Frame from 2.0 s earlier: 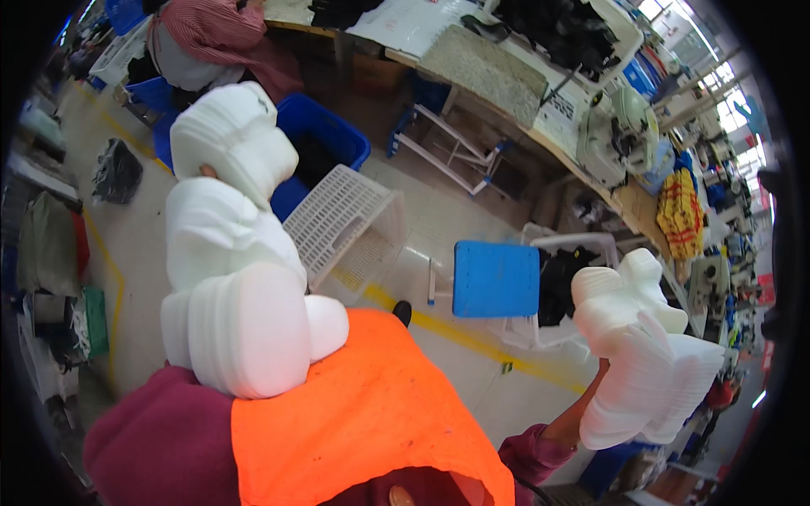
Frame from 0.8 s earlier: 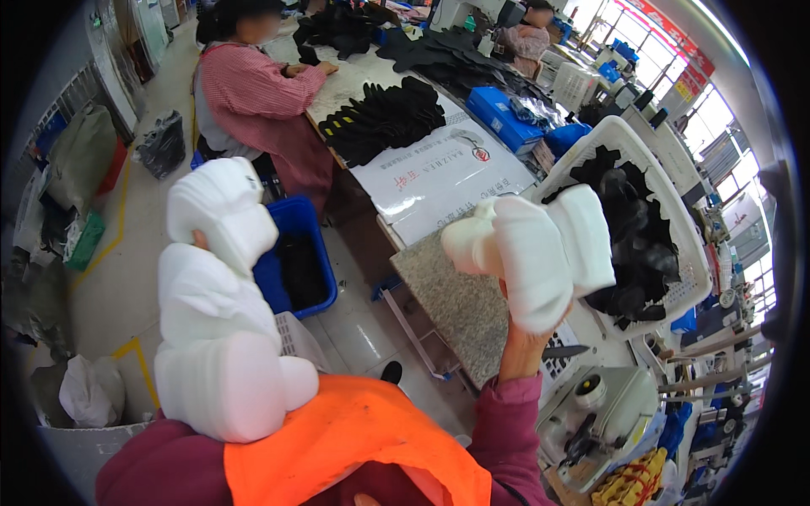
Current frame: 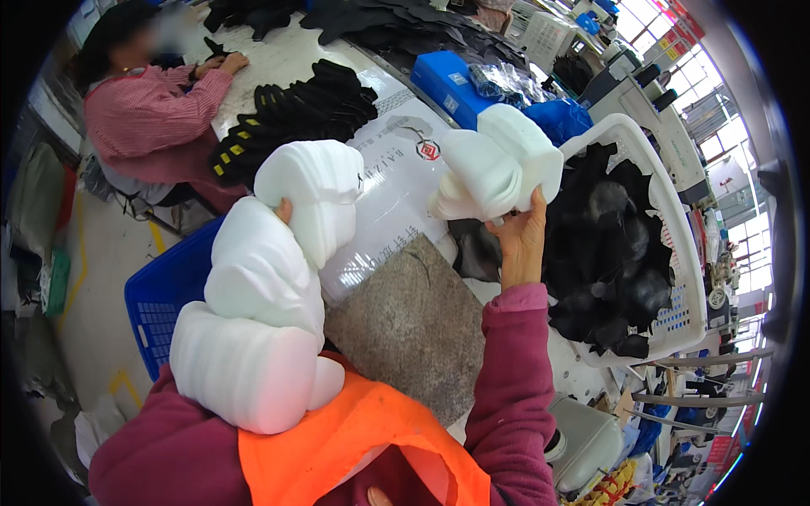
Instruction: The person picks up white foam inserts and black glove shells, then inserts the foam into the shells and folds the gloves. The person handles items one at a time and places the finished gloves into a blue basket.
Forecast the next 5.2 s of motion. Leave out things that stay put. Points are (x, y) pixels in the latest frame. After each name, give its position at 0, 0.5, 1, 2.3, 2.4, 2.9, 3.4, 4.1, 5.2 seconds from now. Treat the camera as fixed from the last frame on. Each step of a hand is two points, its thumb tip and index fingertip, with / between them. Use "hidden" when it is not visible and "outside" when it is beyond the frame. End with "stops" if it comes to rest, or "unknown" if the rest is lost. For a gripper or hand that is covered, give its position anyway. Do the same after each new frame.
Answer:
stack of white foam inserts: (311, 192) (333, 167) (334, 171) (477, 223) (488, 218) (424, 255) (404, 270) (423, 195) (454, 208)
stack of white foam inserts: (263, 272) (279, 231) (279, 239) (417, 238) (418, 263) (420, 350) (428, 357) (522, 131) (512, 149)
stack of white foam inserts: (251, 369) (265, 288) (268, 300) (551, 358) (601, 356) (620, 377) (614, 378) hidden (608, 381)
left hand: (295, 332)/(293, 305) (286, 241)/(296, 230) (286, 232)/(298, 220) (398, 231)/(416, 223) (416, 234)/(433, 231) (403, 245)/(410, 247) (381, 267)/(401, 274) (417, 206)/(403, 185) (390, 295)/(388, 261)
right hand: (539, 184)/(523, 175) (518, 165)/(510, 166) (522, 163)/(518, 168) (459, 374)/(477, 320) (528, 380)/(547, 337) (609, 393)/(632, 387) (445, 398)/(451, 342) (538, 179)/(565, 136) (586, 383)/(593, 386)

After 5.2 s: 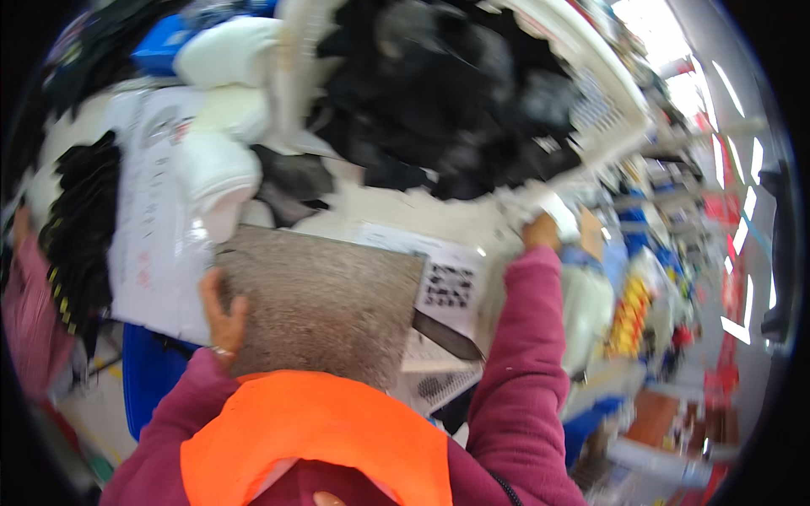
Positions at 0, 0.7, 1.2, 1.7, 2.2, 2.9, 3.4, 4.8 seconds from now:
stack of white foam inserts: (554, 218) (561, 213) (519, 219) (302, 314) stops
left hand: (241, 297)/(217, 268) (269, 309)/(251, 284) (264, 309)/(247, 283) (223, 288)/(225, 266) (256, 284)/(256, 251) (313, 309)/(317, 281) (318, 301)/(324, 275) (333, 411)/(333, 411)
right hand: (530, 226)/(541, 224) (554, 205)/(567, 228) (511, 261)/(541, 228) (343, 375)/(350, 359) (387, 445)/(401, 439) (408, 432)/(429, 435) (389, 437)/(404, 444) (398, 399)/(404, 395)

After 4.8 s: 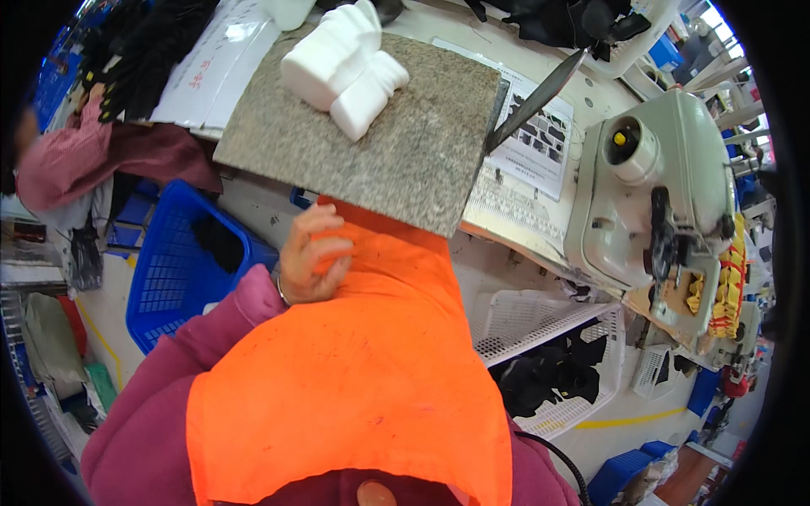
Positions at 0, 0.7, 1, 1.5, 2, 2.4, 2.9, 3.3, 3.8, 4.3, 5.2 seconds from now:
stack of white foam inserts: (344, 68) (344, 68) (344, 68) (344, 68) (317, 90) (307, 97) (277, 51) (353, 34) (348, 33) (345, 14) (271, 27)
black shell with grey patch: hidden hidden hidden hidden hidden hidden hidden hidden hidden (611, 17) outside
left hand: (343, 254)/(341, 241) (323, 208)/(318, 201) (301, 139)/(299, 135) (320, 129)/(275, 43) (313, 119)/(332, 54) (302, 127)/(308, 71) (291, 92)/(262, 33) (362, 82)/(339, 19) (353, 111)/(331, 60) (347, 111)/(326, 59) (341, 130)/(331, 61)
right hand: (447, 358)/(455, 356) (567, 164)/(566, 161) (452, 78)/(454, 74) (400, 62)/(415, 41) (345, 95)/(350, 63) (332, 82)/(342, 83) (431, 158)/(446, 171) (565, 114)/(563, 113) (586, 67)/(589, 69) (586, 12)/(594, 20) outside

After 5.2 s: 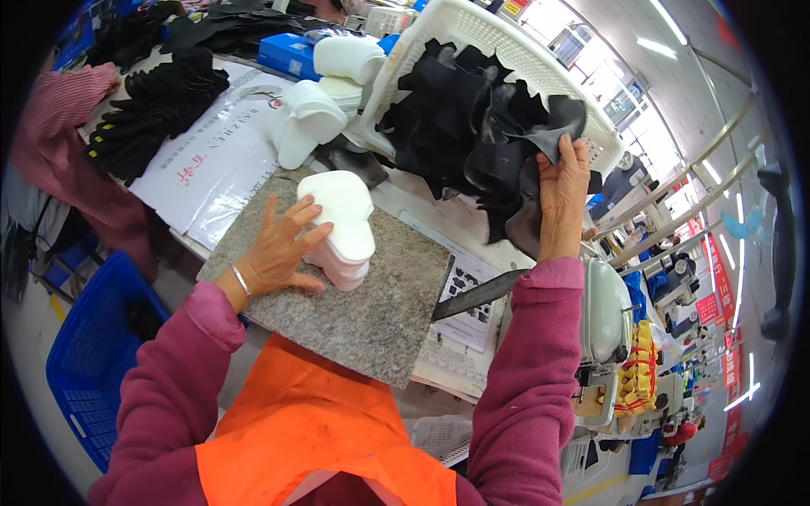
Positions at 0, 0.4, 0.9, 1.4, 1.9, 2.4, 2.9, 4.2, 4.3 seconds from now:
black shell with grey patch: (547, 130) (511, 124) (531, 147) (506, 191) (477, 197) (459, 164) (463, 168) (201, 140) (198, 144)
black shell with grey patch: (521, 223) (521, 223) (521, 223) (521, 223) (521, 223) (521, 223) (350, 318) (448, 208) (444, 209)
left hand: (322, 289)/(329, 228) (338, 259)/(337, 224) (500, 246)/(504, 210) (480, 231)/(469, 197) (428, 178)/(467, 182) (416, 127)/(439, 133) (414, 108)/(454, 123) (122, 149)/(192, 98) (119, 154)/(189, 100)
right hand: (555, 136)/(556, 137) (530, 132)/(530, 131) (551, 154)/(550, 156) (505, 212)/(504, 208) (473, 233)/(487, 214) (404, 343)/(427, 307) (367, 338)/(374, 316) (459, 181)/(454, 172) (450, 173)/(445, 162)

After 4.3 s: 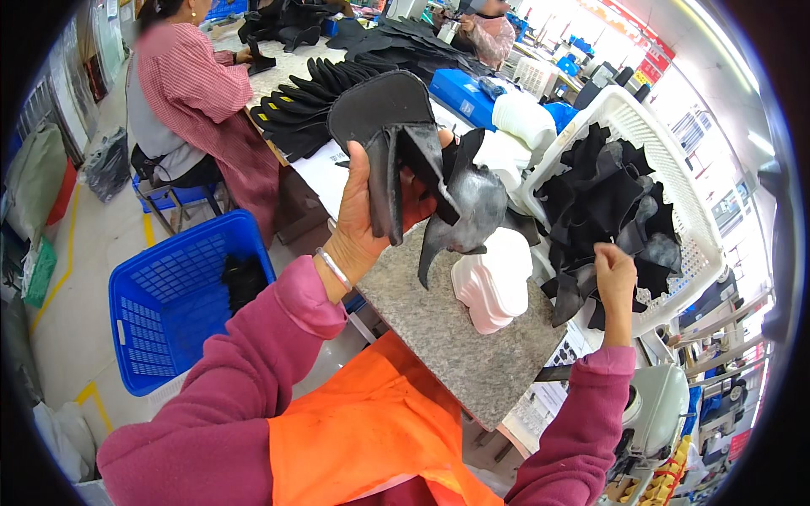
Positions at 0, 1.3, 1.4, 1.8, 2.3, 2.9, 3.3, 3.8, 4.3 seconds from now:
black shell with grey patch: (425, 167) (445, 245) (452, 254) (459, 299) (458, 328) (446, 302) (432, 306) (396, 287) (347, 268)
black shell with grey patch: (575, 286) (555, 299) (555, 299) (555, 299) (555, 299) (555, 299) (555, 299) (555, 299) hidden
left hand: (333, 137)/(426, 123) (427, 298)/(435, 280) (442, 314)/(455, 291) (466, 362)/(478, 346) (371, 259)/(477, 262) (368, 267)/(478, 260) (371, 243)/(458, 255) (365, 236)/(417, 241) (324, 267)/(360, 246)
right hand: (592, 257)/(591, 247) (545, 307)/(556, 305) (485, 366)/(523, 342) (492, 355)/(497, 345) (493, 368)/(488, 359) (450, 363)/(456, 340) (426, 391)/(420, 377) (401, 379)/(399, 369) (487, 256)/(494, 217)

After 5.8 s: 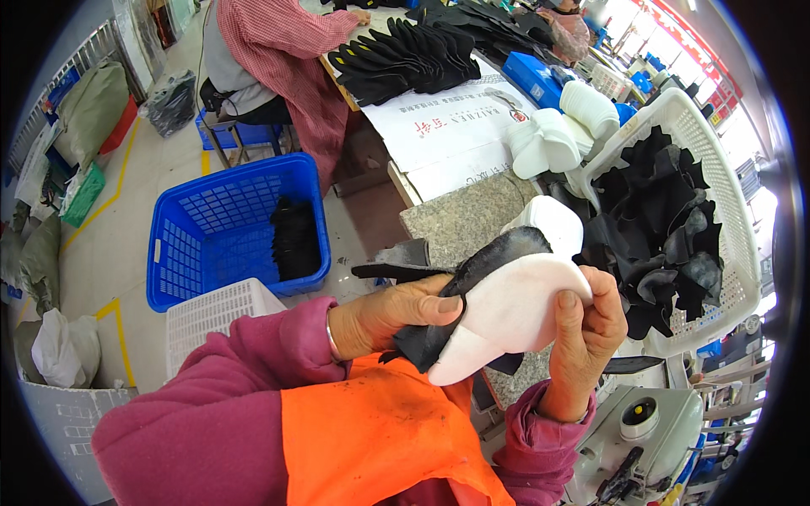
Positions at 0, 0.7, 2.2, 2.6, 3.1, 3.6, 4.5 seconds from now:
black shell with grey patch: (443, 297) (444, 288) (438, 290) (429, 292) (457, 279) (401, 250) (403, 209)
single white foam insert: (509, 311) (513, 304) (516, 318) (504, 310) (524, 321) (496, 244) (614, 293)
left hand: (455, 303)/(497, 297) (488, 312)/(507, 308) (433, 251)/(503, 283) (428, 295)/(501, 293) (443, 254)/(507, 275) (380, 216)/(439, 221) (494, 229)/(489, 199)
right hand: (558, 291)/(565, 284) (550, 291)/(560, 285) (584, 363)/(583, 341) (573, 314)/(571, 314) (591, 333)/(588, 323) (554, 263)/(545, 240) (598, 347)/(609, 349)

